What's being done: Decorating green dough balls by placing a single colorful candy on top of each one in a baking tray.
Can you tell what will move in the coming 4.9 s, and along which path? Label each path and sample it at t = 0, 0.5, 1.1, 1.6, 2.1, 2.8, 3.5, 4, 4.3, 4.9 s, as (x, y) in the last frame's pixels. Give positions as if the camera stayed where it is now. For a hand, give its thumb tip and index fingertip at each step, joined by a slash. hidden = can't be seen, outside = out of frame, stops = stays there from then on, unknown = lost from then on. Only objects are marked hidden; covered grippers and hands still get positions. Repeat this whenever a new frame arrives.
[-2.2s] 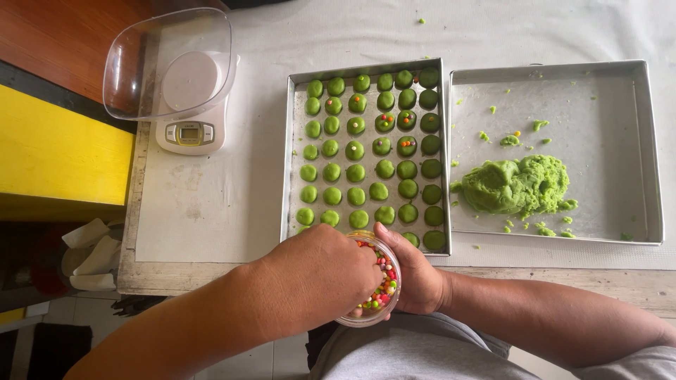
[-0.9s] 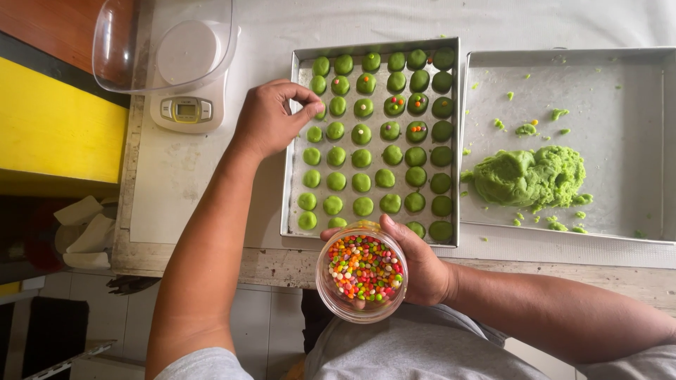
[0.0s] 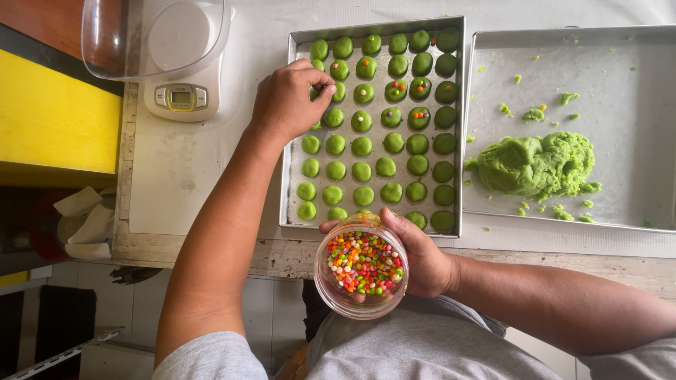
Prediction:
clear plastic jar of colorful candies: (361, 267) (360, 265) (359, 247) (364, 247) (358, 265) (363, 266) (360, 262) (363, 241) (365, 241) (367, 249)
left hand: (330, 90)/(331, 91) (324, 82)/(330, 72) (348, 287)/(358, 294) (345, 278)/(361, 279) (320, 169)/(320, 178) (341, 40)/(338, 46) (364, 70)/(365, 75) (362, 287)/(365, 292) (361, 277)/(364, 288) (376, 292)/(366, 290)

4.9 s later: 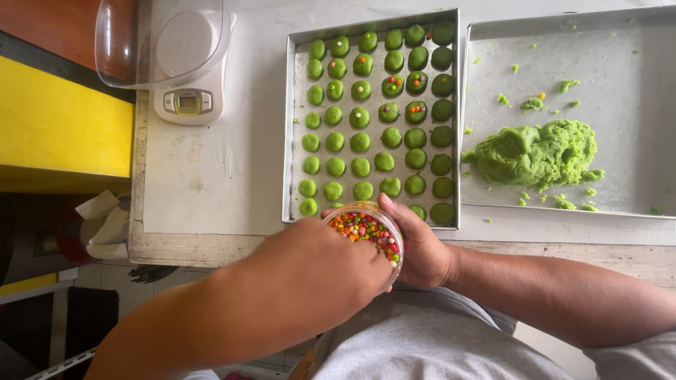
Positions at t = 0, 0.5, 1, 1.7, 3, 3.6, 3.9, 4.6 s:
clear plastic jar of colorful candies: (363, 239) (360, 252) (359, 255) (358, 257) (362, 238) (365, 238) (358, 254) (358, 260)
left hand: (370, 280)/(361, 278) (306, 49)/(305, 54) (307, 51)/(301, 60) (303, 63)/(315, 50) (358, 282)/(359, 297) (350, 263)/(357, 277) (315, 107)/(313, 110) (308, 101)/(313, 99)

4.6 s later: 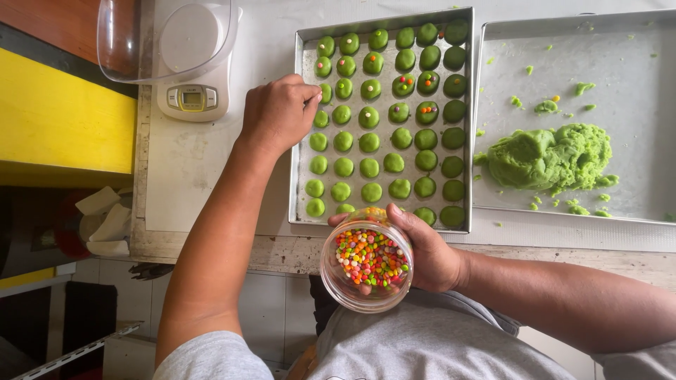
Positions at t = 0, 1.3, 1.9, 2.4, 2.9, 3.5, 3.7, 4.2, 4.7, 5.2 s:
clear plastic jar of colorful candies: (367, 263) (369, 245) (366, 264) (365, 268) (364, 267) (365, 270) (365, 271) (364, 269) (381, 236) (374, 241)
left hand: (314, 99)/(319, 97) (353, 286)/(371, 290) (434, 44)/(432, 43) (452, 27)/(441, 31) (451, 28)/(441, 36) (421, 32)/(430, 37) (418, 32)/(427, 41) (419, 28)/(431, 13) (366, 281)/(370, 277) (356, 281)/(360, 292)
right hand: (391, 203)/(333, 218) (386, 207)/(331, 228) (389, 207)/(334, 227) (389, 213)/(334, 228) (390, 211)/(335, 227) (390, 214)/(334, 230) (390, 216)/(334, 231) (389, 213)/(333, 229) (386, 210)/(350, 244) (387, 205)/(331, 227)

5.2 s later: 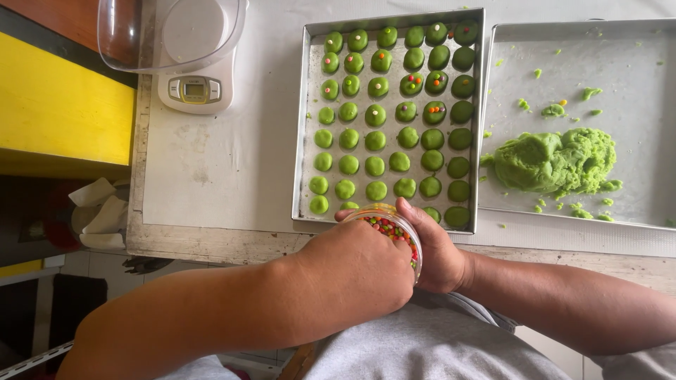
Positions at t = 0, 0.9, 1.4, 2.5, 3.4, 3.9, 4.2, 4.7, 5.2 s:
clear plastic jar of colorful candies: (384, 234) (375, 258) (375, 261) (374, 264) stops
left hand: (365, 275)/(368, 286) (405, 26)/(407, 29) (416, 33)/(417, 31) (403, 24)/(411, 16) (328, 93)/(331, 83) (327, 111)/(329, 99) (326, 112)/(329, 98) (323, 112)/(328, 96) (342, 98)/(344, 86)
right hand: (400, 198)/(340, 220) (402, 202)/(342, 219) (402, 205)/(342, 221) (401, 207)/(344, 224) (399, 209)/(340, 224) (398, 211)/(341, 225) (400, 207)/(340, 227) (402, 206)/(340, 226) (398, 213)/(341, 227)

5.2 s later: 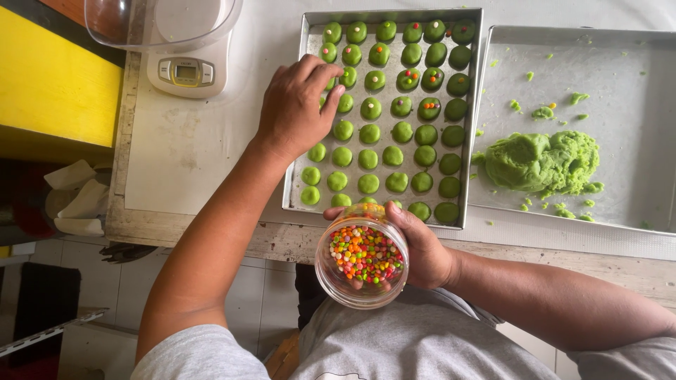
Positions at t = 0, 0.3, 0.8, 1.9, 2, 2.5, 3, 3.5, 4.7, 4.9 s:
clear plastic jar of colorful candies: (362, 259) (361, 258) (364, 245) (369, 232) (373, 226) (359, 253) (360, 254) (359, 253) (371, 229) (372, 229)
coral red candy: hidden hidden hidden hidden hidden (333, 116) hidden hidden (342, 99) (342, 99)
left hand: (336, 89)/(339, 76) (356, 92)/(354, 73) (383, 260)/(353, 275) (355, 275)/(368, 284) (374, 272)/(359, 282) (328, 124)/(336, 115) (336, 98)/(340, 96) (332, 109)/(334, 115) (359, 269)/(362, 276) (358, 269)/(360, 280)

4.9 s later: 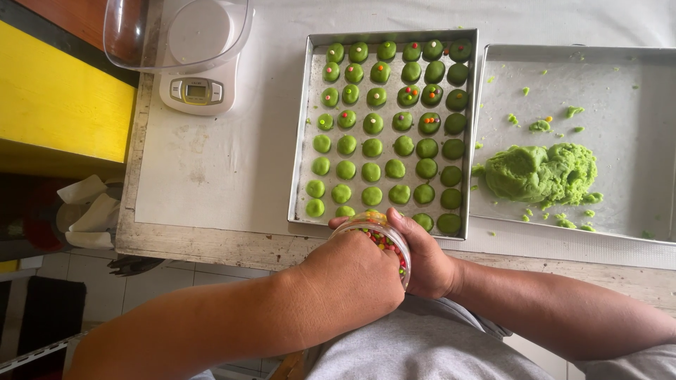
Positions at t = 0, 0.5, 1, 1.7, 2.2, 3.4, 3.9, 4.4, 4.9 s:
clear plastic jar of colorful candies: (377, 241) (371, 273) (362, 276) (362, 275) (361, 277) (361, 277) (367, 274) (374, 240) (375, 242)
left hand: (363, 280)/(365, 291) (359, 253)/(366, 269) (440, 136)/(439, 132) (454, 121)/(454, 123) (441, 126)/(444, 128) (445, 145)/(451, 149) (395, 299)/(399, 302) (373, 274)/(372, 275) (374, 273)/(373, 276)
right hand: (389, 208)/(333, 227) (388, 215)/(349, 247) (391, 223)/(331, 233) (393, 223)/(333, 233) (391, 222)/(331, 234) (391, 223)/(331, 233) (390, 217)/(367, 247) (389, 212)/(333, 229) (390, 212)/(333, 230)

